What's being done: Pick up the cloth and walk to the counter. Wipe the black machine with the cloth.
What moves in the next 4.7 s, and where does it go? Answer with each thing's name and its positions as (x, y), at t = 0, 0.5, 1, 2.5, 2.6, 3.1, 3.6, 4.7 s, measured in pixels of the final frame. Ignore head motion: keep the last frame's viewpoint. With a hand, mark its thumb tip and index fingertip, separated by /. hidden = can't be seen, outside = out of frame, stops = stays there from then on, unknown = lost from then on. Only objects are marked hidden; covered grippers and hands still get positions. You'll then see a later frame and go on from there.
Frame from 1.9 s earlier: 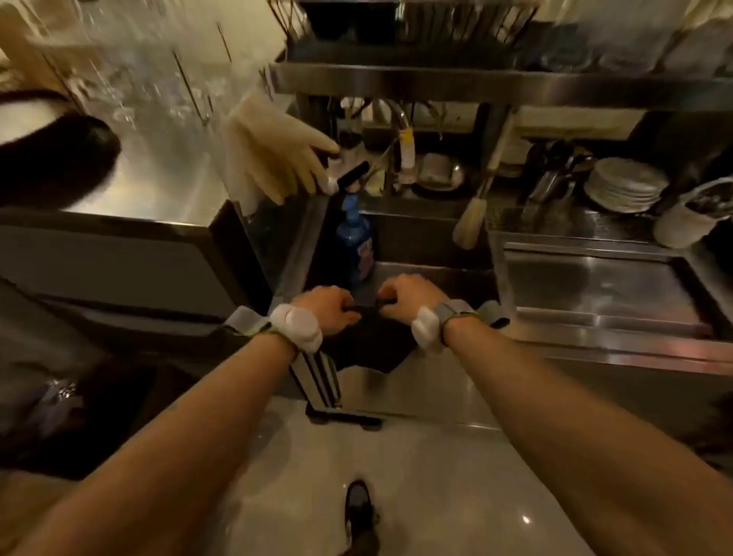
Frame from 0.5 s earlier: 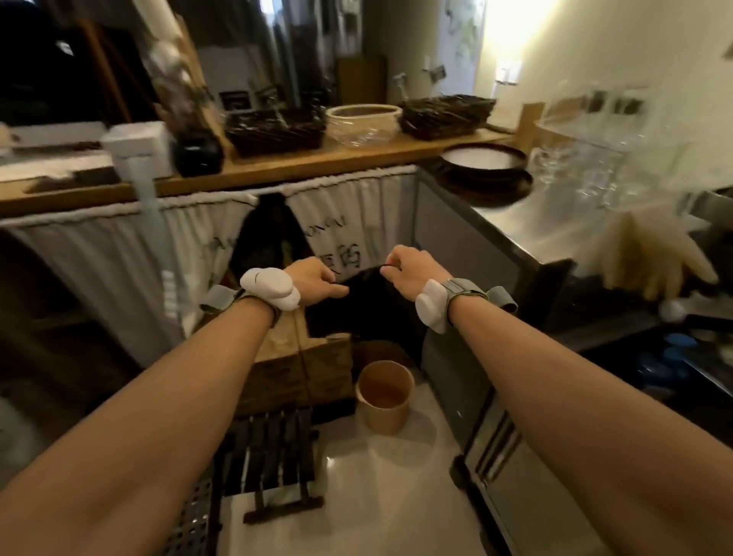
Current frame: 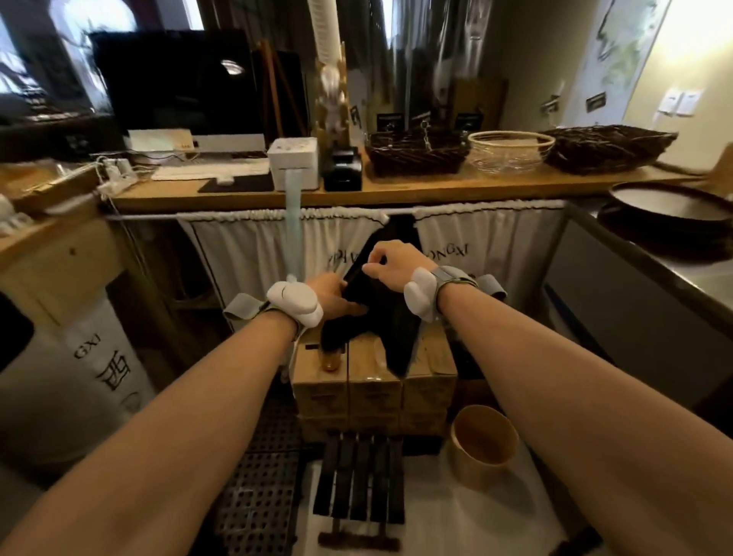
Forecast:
dark cloth: (378, 312) (334, 233) (301, 195) (321, 116) (324, 119) (336, 145) stops
left hand: (364, 308)/(347, 313) (331, 196)/(329, 214) (307, 171)/(310, 176) (319, 108)/(318, 117) (322, 109)/(321, 122) (323, 131)/(323, 139) (323, 132)/(323, 139) (319, 136)/(319, 143)
right hand: (363, 264)/(370, 270) (332, 192)/(337, 203) (307, 168)/(301, 170) (313, 120)/(318, 116) (316, 125)/(323, 118) (335, 148)/(337, 143) stops

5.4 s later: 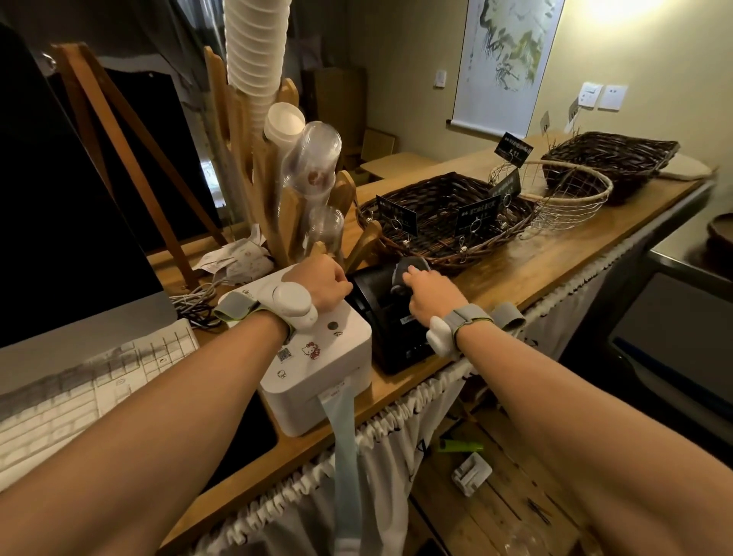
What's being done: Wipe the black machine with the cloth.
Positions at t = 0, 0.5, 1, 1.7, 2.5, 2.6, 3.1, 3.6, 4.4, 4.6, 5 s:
dark cloth: (407, 273) (374, 283) (356, 278) (359, 291) (371, 290) (386, 284) (387, 284) (385, 309) (392, 301) (393, 292) (378, 323)
left hand: (349, 280)/(343, 291) (348, 279)/(345, 290) (330, 272)/(331, 285) (338, 274)/(339, 287) (343, 278)/(339, 292) (348, 278)/(343, 292) (361, 278)/(357, 288) (359, 280)/(355, 291) (363, 282)/(359, 291) (364, 283)/(359, 293) (344, 283)/(344, 295)
right hand: (409, 302)/(396, 288) (392, 304)/(372, 283) (374, 286)/(345, 270) (377, 297)/(352, 280) (380, 296)/(369, 285) (387, 294)/(380, 278) (392, 299)/(389, 284) (391, 321)/(389, 306) (393, 308)/(387, 296) (390, 300)/(386, 286) (374, 335)/(367, 323)

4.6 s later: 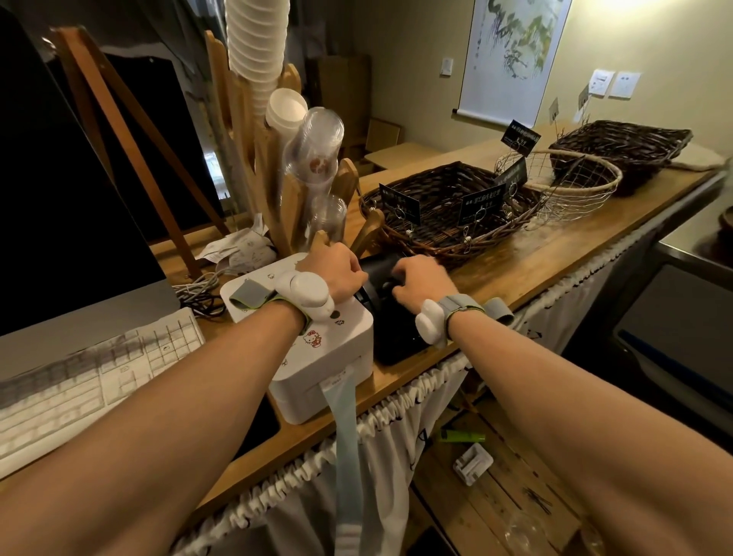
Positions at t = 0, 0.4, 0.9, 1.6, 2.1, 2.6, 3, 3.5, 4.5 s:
dark cloth: (395, 282) (379, 313) (382, 309) (397, 263) (397, 262) (391, 256) (406, 266) (423, 295) (385, 302)
left hand: (366, 272)/(361, 282) (346, 272)/(345, 285) (356, 273)/(371, 277) (373, 288)/(361, 277) (373, 289)/(362, 267) (375, 291)/(363, 250) (373, 291)/(363, 250) (373, 287)/(358, 268) (376, 288)/(360, 277)
right hand: (392, 290)/(388, 275) (376, 325)/(369, 313) (378, 325)/(366, 313) (401, 264)/(396, 253) (409, 260)/(401, 253) (397, 256)/(384, 245) (416, 269)/(406, 262) (428, 290)/(423, 281) (389, 311)/(379, 298)

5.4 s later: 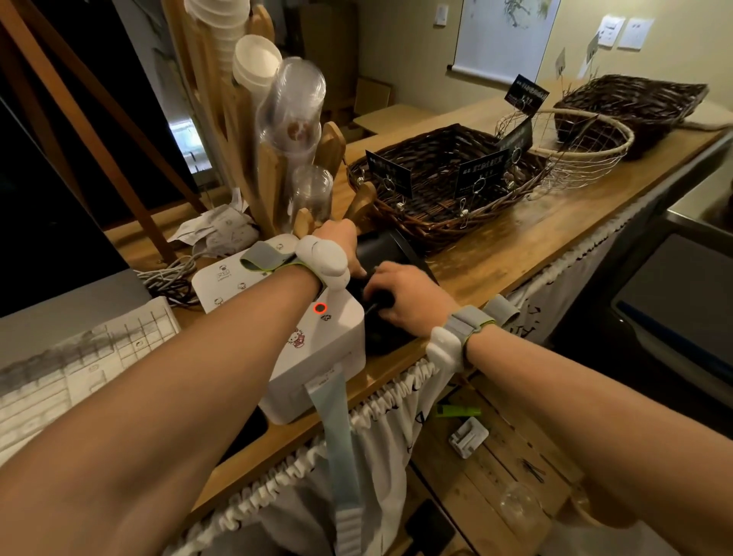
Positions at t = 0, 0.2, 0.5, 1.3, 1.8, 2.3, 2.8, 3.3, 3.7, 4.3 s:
dark cloth: (377, 302) (409, 273) (411, 278) (401, 324) (415, 323) (418, 339) (403, 345) (402, 350) (428, 264) (401, 236)
right hand: (384, 305)/(368, 290) (416, 279)/(416, 265) (414, 284)/(416, 273) (414, 324)/(408, 310) (415, 325)/(413, 312) (425, 336)/(423, 332) (409, 341)/(406, 336) (409, 344)/(409, 337) (441, 270)/(431, 263) (407, 235)/(396, 238)

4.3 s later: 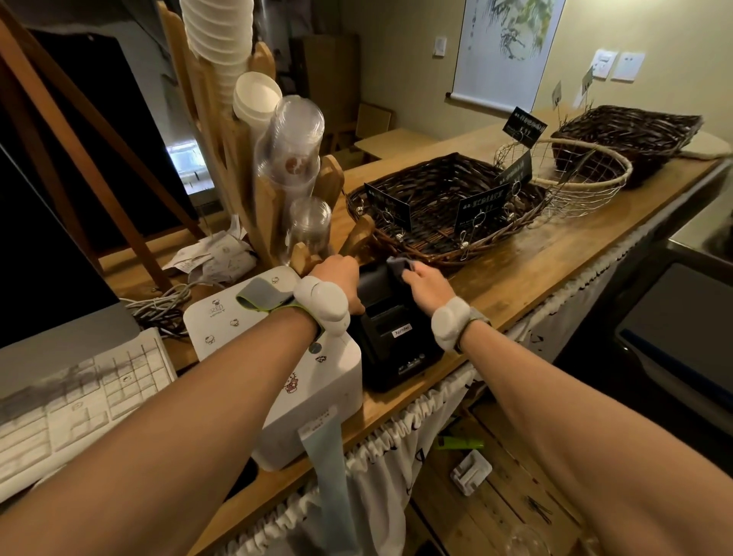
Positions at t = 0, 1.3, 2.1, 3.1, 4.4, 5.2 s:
dark cloth: (400, 268) (437, 308) (422, 291) (425, 278) (369, 325) (362, 330)
black receipt printer: (394, 326) (394, 326) (394, 326) (399, 318) (408, 309) (400, 304)
left hand: (364, 306)/(349, 293) (364, 306)/(348, 296) (362, 307)/(349, 297) (365, 306)/(372, 274) (373, 277)/(391, 283) (392, 279)/(380, 288)
right hand: (406, 268)/(394, 270) (440, 309)/(434, 314) (432, 295)/(426, 301) (441, 287)/(428, 265) (395, 350)/(385, 338) (380, 347)/(370, 341)

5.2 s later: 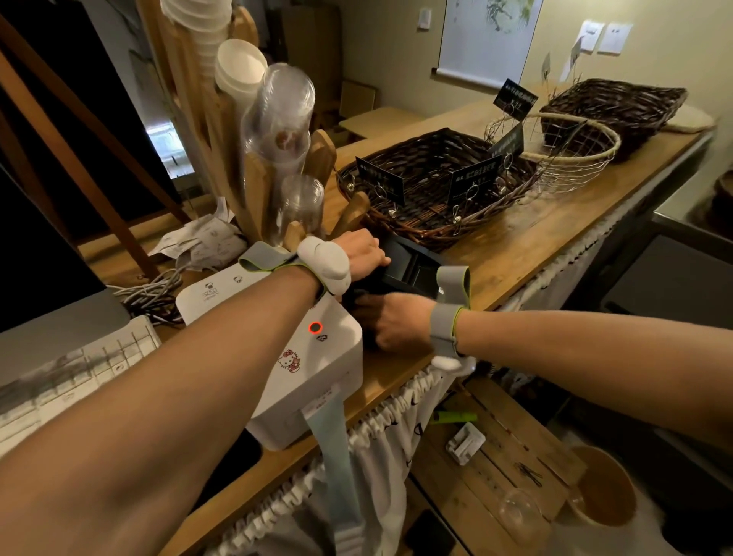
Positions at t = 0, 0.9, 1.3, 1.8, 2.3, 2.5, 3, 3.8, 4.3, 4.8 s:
dark cloth: (360, 310) (400, 340) (403, 323) (391, 314) (380, 305) (375, 302) (371, 297) (411, 315) (456, 283) (439, 283)
black receipt printer: (399, 281) (410, 289) (410, 286) (404, 282) (410, 282) (412, 282) (412, 283) (410, 291) (412, 296) (403, 300)
left hand: (389, 256)/(377, 266) (388, 258)/(370, 270) (390, 255)/(374, 271) (384, 246)/(370, 261) (387, 250)/(376, 267) (387, 251)/(379, 267) (385, 254)/(374, 268) (390, 260)/(376, 275) (383, 306)/(391, 260) (362, 277)/(376, 256)
right hand: (379, 325)/(368, 320) (433, 345)/(419, 341) (445, 337)/(425, 329) unknown

